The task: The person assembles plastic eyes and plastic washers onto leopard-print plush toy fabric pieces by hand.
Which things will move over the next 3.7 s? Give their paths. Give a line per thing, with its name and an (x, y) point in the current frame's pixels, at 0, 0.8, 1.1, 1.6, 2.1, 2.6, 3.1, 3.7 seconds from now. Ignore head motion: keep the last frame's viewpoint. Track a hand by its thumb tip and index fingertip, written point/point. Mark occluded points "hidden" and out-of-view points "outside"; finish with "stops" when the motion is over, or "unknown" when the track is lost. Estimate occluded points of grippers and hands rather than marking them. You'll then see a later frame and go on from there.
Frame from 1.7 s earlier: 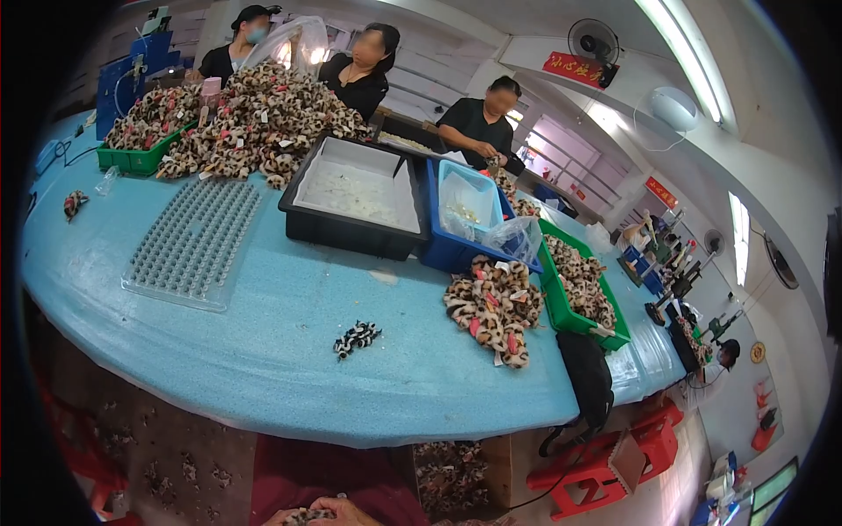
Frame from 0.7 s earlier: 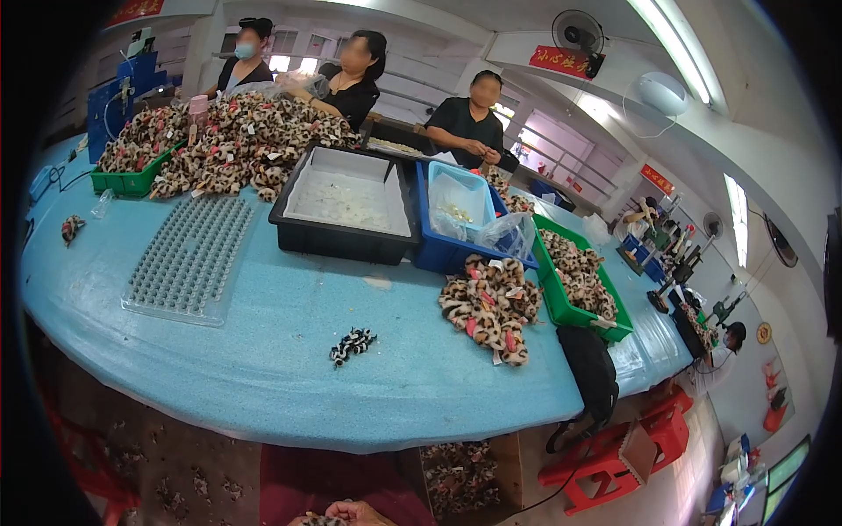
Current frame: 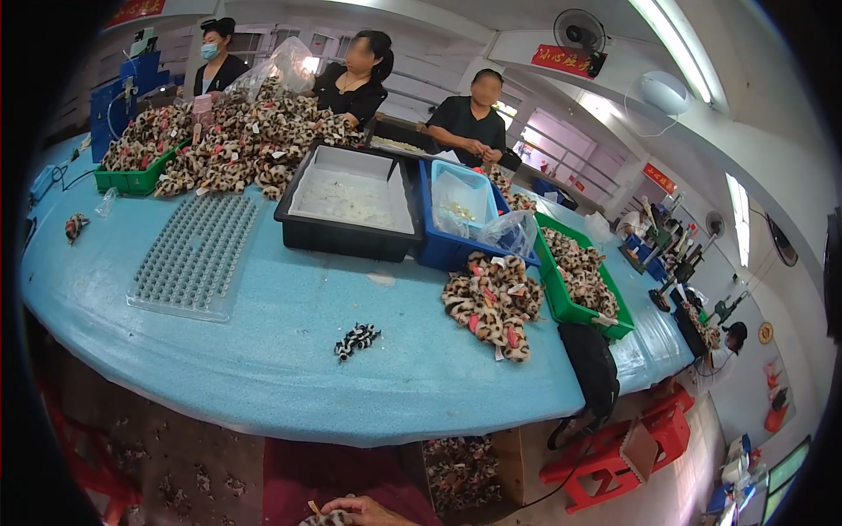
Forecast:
left hand: outside/(333, 522) (317, 516)/(317, 502) (319, 519)/(322, 507) (315, 521)/(314, 507) (315, 512)/(316, 496) (325, 514)/(321, 496) (331, 516)/(331, 500) (339, 518)/(335, 501)
right hand: (329, 513)/(326, 512) (388, 505)/(381, 505) (404, 351)/(398, 343) (379, 335)/(373, 324) (380, 333)/(377, 323) (393, 479)/(381, 473) (360, 516)/(353, 506) (359, 515)/(351, 507)

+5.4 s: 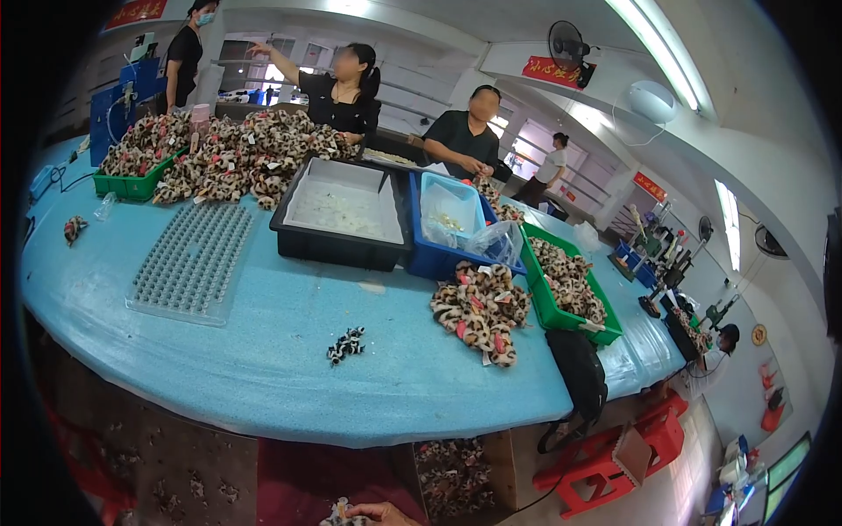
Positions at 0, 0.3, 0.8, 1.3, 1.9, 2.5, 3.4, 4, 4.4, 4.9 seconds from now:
leopard-print plush toy piece: (342, 517) (343, 517) (342, 516) (335, 517) (337, 509) (335, 509) outside outside stops
left hand: outside outside/(355, 525) outside/(353, 520) (345, 524)/(341, 516) (342, 507)/(339, 499) (339, 507)/(333, 500) outside outside outside outside
right hand: (350, 521)/(344, 516) (354, 522)/(350, 522) (353, 523)/(351, 523) (345, 524)/(344, 518) (345, 511)/(342, 505) (344, 511)/(344, 507) (357, 493)/(351, 490) (352, 491)/(346, 490) outside outside

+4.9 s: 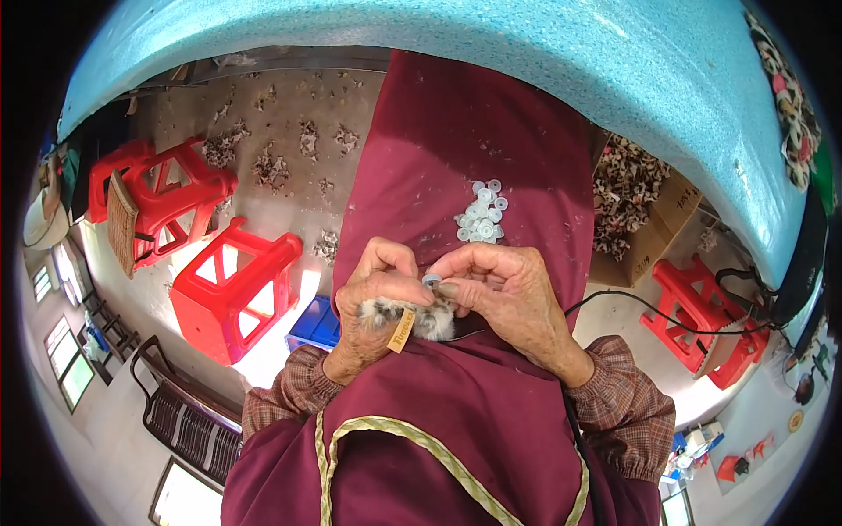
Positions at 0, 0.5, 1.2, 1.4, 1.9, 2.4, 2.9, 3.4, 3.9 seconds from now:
leopard-print plush toy piece: (410, 316) (413, 301) (414, 279) (411, 279) (433, 288) (445, 289) (452, 284) (454, 284) (459, 287)
black plastic toy eye: hidden hidden hidden hidden (459, 284) (479, 284) (493, 274) (495, 275) (501, 277)
left hand: (434, 309)/(428, 298) (422, 284)/(416, 263) (427, 268)/(416, 248) (421, 271)/(412, 251) (409, 265)/(439, 253) (414, 260)/(452, 255) (419, 271)/(462, 261) (425, 264)/(457, 258) (437, 264)/(467, 266)
right hand: (441, 287)/(432, 276) (439, 279)/(430, 270) (428, 282)/(438, 272) (426, 281)/(434, 274) (465, 259)/(466, 259) (479, 237)/(470, 240) (483, 242)/(477, 241) (487, 247)/(481, 242) (489, 248)/(483, 244)

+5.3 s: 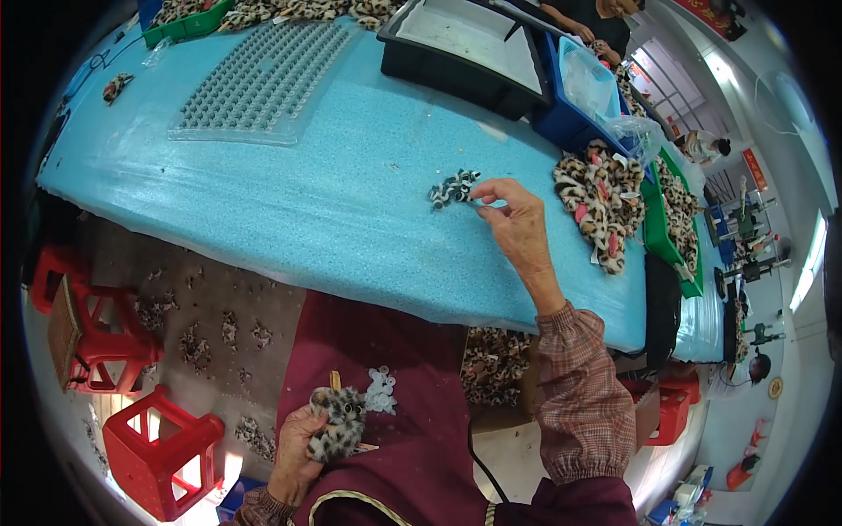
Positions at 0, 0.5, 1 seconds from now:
leopard-print plush toy piece: (337, 422) (339, 423) (343, 405)
black plastic toy eye: hidden (471, 205) (480, 279)
left hand: (321, 409)/(336, 404) (326, 409)/(338, 402) (321, 385)/(342, 381)
right hand: (480, 209)/(476, 194) (471, 209)/(471, 196) (477, 287)/(471, 275)

